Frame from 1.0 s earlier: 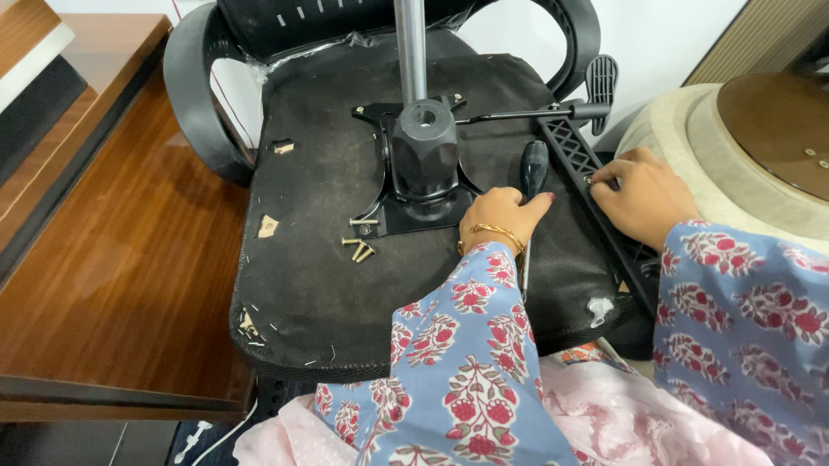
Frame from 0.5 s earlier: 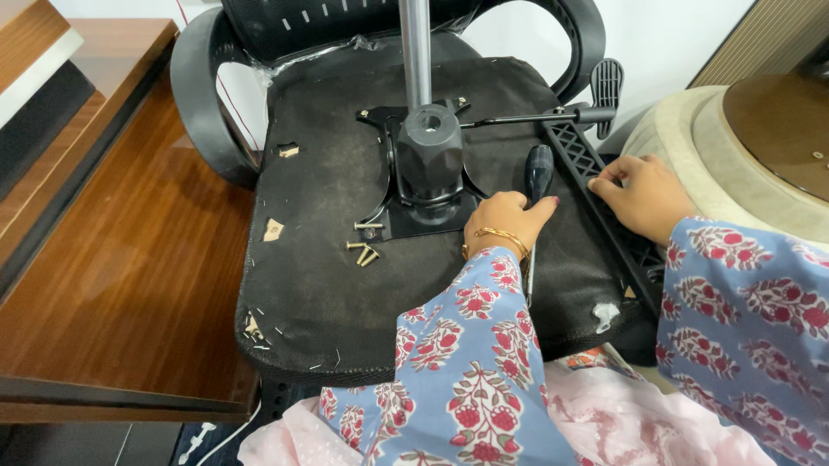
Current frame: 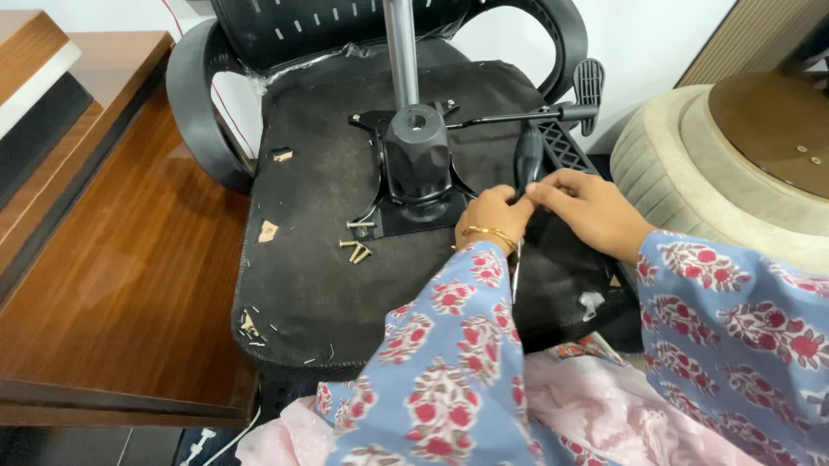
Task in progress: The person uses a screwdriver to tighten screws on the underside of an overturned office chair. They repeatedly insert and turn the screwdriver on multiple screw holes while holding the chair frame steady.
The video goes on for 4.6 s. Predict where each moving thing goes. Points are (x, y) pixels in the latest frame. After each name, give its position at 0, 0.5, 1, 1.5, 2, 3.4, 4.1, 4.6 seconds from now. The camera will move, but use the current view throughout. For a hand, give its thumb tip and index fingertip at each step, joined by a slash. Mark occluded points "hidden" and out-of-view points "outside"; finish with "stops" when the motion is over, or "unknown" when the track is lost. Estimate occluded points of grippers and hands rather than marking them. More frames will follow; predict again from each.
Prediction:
black-handled screwdriver: (525, 197) (523, 192) (529, 219) (540, 218) (554, 218) (601, 153) (559, 150) (543, 138)
brass-colored screw: (360, 224) (360, 224) (370, 219) hidden hidden (498, 205) stops
left hand: (537, 191)/(518, 209) (512, 204)/(491, 192) (363, 219)/(361, 198) (375, 210)/(370, 201) (485, 194)/(498, 179) (487, 209)/(493, 197) (488, 207)/(495, 199) (505, 207)/(503, 191)
right hand: (539, 189)/(541, 198) (530, 185)/(524, 194) (535, 198)/(530, 213) (550, 196)/(540, 215) (547, 195)/(551, 201) (603, 135)/(612, 123) (549, 141)/(567, 117) (528, 153)/(532, 131)

